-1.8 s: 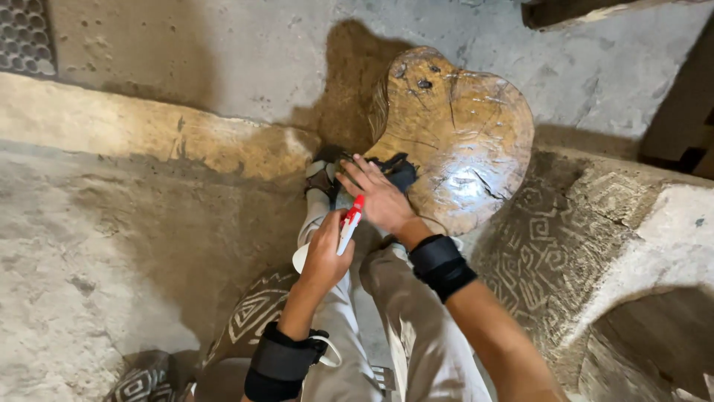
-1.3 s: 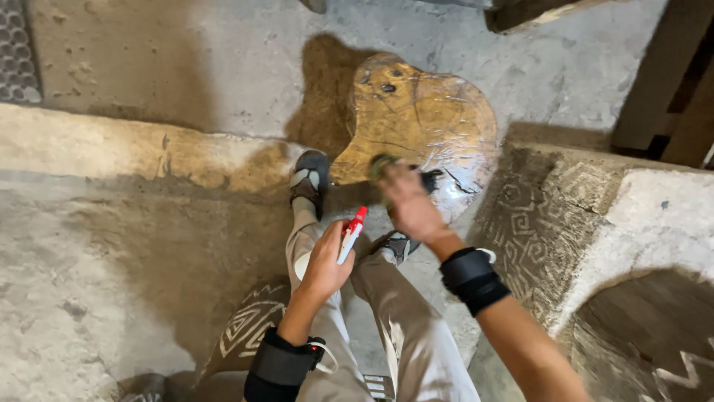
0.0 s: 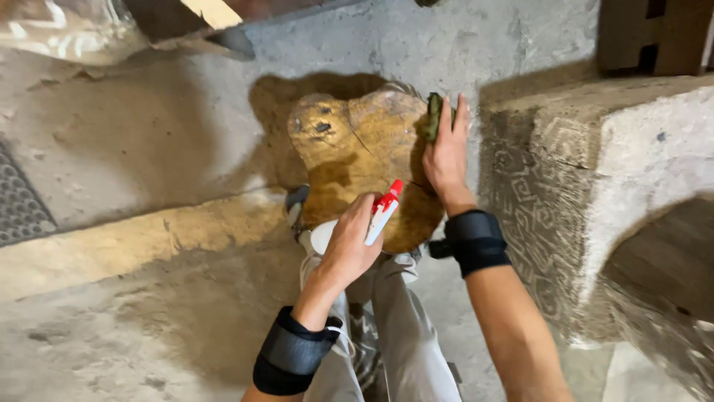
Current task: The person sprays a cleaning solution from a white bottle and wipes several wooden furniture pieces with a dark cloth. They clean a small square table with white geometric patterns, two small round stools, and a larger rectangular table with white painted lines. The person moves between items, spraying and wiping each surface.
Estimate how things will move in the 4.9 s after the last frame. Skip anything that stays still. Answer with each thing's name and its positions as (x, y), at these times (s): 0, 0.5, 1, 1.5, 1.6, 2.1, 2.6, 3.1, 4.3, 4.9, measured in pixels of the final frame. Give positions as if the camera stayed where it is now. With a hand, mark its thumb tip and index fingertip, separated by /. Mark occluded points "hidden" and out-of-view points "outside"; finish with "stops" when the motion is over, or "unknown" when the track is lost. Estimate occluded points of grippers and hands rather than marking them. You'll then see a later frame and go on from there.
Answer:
white spray bottle with red nozzle: (363, 226) (315, 180) (280, 182) (251, 195) (252, 194) (253, 189) (277, 243) outside outside outside
dark green and black cloth: (435, 118) (381, 147) (340, 136) (391, 129) (353, 148) (338, 123) (424, 169) (585, 320) outside outside
left hand: (380, 223)/(379, 203) (324, 188)/(326, 158) (287, 189)/(288, 161) (259, 203)/(258, 173) (260, 201)/(257, 170) (262, 195)/(262, 165) (284, 250)/(281, 216) outside unknown
right hand: (435, 140)/(447, 99) (362, 182)/(341, 141) (310, 155)/(299, 107) (374, 145)/(375, 97) (355, 168)/(342, 126) (320, 137)/(317, 88) (425, 205)/(409, 169) (588, 342)/(625, 288) unknown

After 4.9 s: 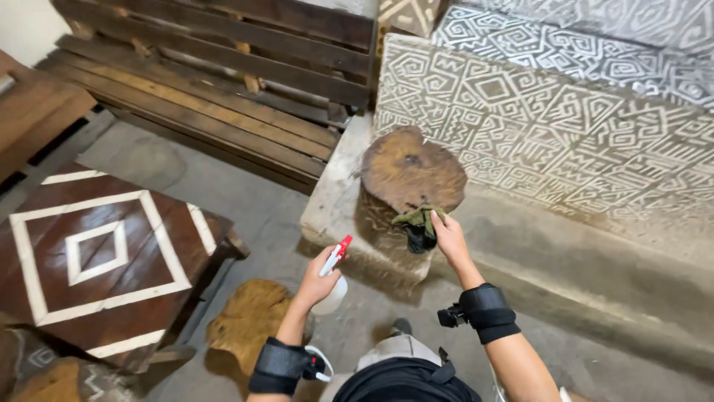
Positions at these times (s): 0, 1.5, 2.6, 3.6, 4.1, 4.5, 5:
white spray bottle with red nozzle: (331, 271) (377, 188) (366, 172) (374, 167) (372, 174) (368, 180) (355, 178)
dark green and black cloth: (418, 227) (435, 166) (406, 152) (405, 174) (404, 155) (401, 176) (409, 171)
left hand: (336, 271)/(342, 248) (384, 186)/(388, 176) (371, 173)/(374, 159) (380, 166)/(381, 157) (377, 173)/(378, 162) (373, 176)/(372, 170) (357, 174)/(359, 169)
right hand: (432, 211)/(425, 212) (448, 153)/(446, 156) (385, 169)/(382, 154) (404, 183)/(399, 164) (395, 161)/(401, 143) (402, 190)/(394, 169) (409, 183)/(411, 160)

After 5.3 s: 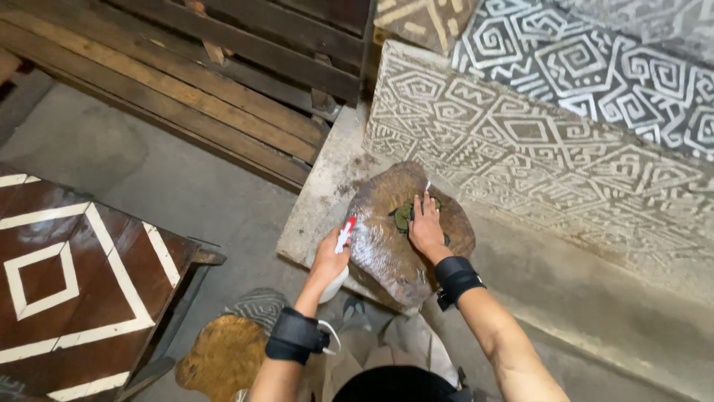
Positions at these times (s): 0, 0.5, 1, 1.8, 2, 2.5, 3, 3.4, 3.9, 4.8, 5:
white spray bottle with red nozzle: (339, 250) (350, 249) (375, 244) (392, 243) (390, 252) (382, 258) (346, 269) (333, 281) (326, 287) (350, 287) (356, 288)
dark green and black cloth: (411, 214) (361, 201) (416, 180) (428, 208) (418, 189) (402, 225) (416, 213) (407, 245) (396, 220) (415, 270) (411, 262)
left hand: (343, 246)/(346, 233) (353, 246)/(351, 233) (379, 243)/(376, 231) (395, 243)/(388, 229) (397, 253)/(389, 237) (387, 258)/(383, 243) (351, 269)/(350, 257) (336, 278)/(338, 270) (331, 284)/(330, 277) (353, 287)/(358, 272) (359, 289)/(363, 276)
right hand: (411, 220)/(418, 193) (359, 215)/(353, 193) (414, 198)/(411, 168) (435, 224)/(421, 197) (416, 201)/(412, 173) (400, 245)/(389, 218) (414, 230)/(412, 205) (402, 261)/(404, 230) (377, 232)/(391, 207) (420, 288)/(412, 258) (406, 280)/(404, 251)

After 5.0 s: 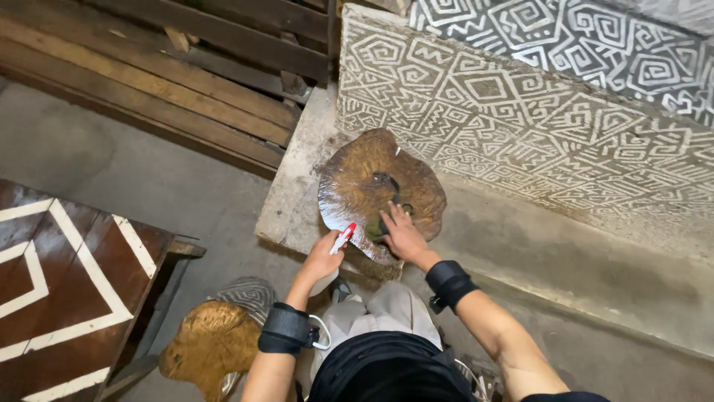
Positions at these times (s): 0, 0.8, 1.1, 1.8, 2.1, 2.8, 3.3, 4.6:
white spray bottle with red nozzle: (336, 249) (396, 253) (406, 261) (416, 250) (413, 250) (388, 262) (350, 262) (309, 225)
dark green and black cloth: (388, 221) (444, 214) (423, 217) (417, 172) (430, 199) (424, 197) (391, 224) (328, 194)
left hand: (339, 250)/(342, 238) (400, 255)/(400, 245) (410, 264)/(406, 248) (419, 252)/(415, 237) (418, 252)/(413, 240) (391, 263)/(390, 248) (354, 262)/(354, 247) (312, 226)/(313, 212)
right hand: (385, 239)/(380, 211) (444, 226)/(439, 202) (419, 236)/(407, 214) (426, 177)/(412, 161) (433, 215)/(421, 193) (431, 205)/(423, 184) (390, 242)/(384, 218) (326, 210)/(317, 184)

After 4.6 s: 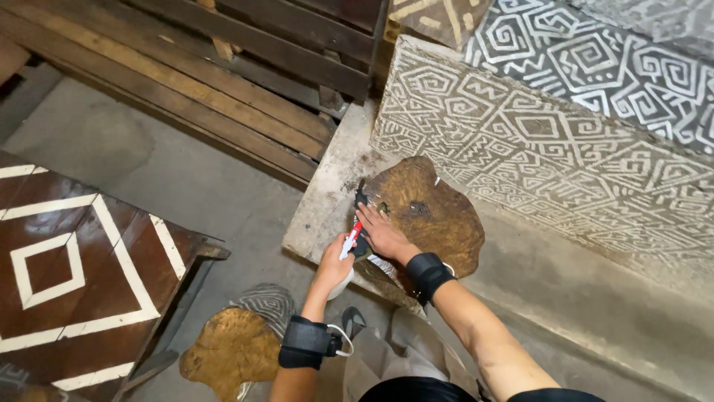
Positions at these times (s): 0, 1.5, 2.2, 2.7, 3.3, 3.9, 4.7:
white spray bottle with red nozzle: (346, 252) (399, 284) (389, 338) (407, 301) (386, 275) (390, 253) (342, 236)
dark green and black cloth: (367, 221) (437, 224) (419, 279) (454, 240) (417, 194) (411, 233) (368, 225)
left hand: (349, 254)/(351, 239) (406, 285)/(404, 269) (396, 338)/(397, 321) (413, 302)/(414, 285) (391, 280)/(387, 260) (394, 253)/(391, 236) (346, 238)/(348, 225)
right hand: (363, 237)/(357, 210) (443, 230)/(448, 203) (420, 295)/(422, 270) (456, 252)/(462, 230) (414, 208)/(417, 184) (425, 241)/(406, 222) (376, 242)/(365, 214)

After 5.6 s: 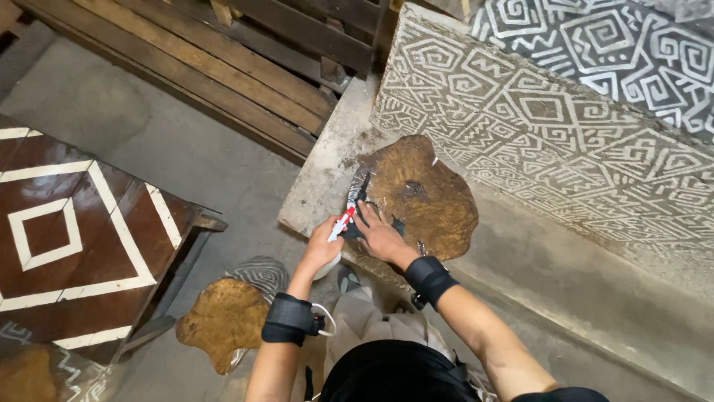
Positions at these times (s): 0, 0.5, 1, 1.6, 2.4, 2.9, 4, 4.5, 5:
white spray bottle with red nozzle: (336, 236) (395, 269) (386, 287) (335, 241) (315, 209) (319, 206) (317, 199) (316, 200) (311, 202)
dark green and black cloth: (365, 222) (431, 256) (431, 255) (373, 240) (348, 196) (356, 182) (354, 181) (372, 185) (371, 182)
left hand: (340, 237)/(342, 222) (400, 270)/(403, 255) (390, 285)/(393, 271) (343, 238)/(347, 226) (320, 209)/(324, 197) (323, 207)/(328, 192) (322, 200)/(328, 188) (322, 199)/(326, 189) (317, 200)/(322, 190)
right hand: (361, 243)/(354, 213) (443, 268)/(437, 240) (439, 266)/(440, 240) (369, 245)/(369, 215) (350, 199)/(355, 166) (352, 190)/(357, 162) (358, 187)/(356, 157) (376, 196)/(381, 176) (359, 185)/(359, 169)

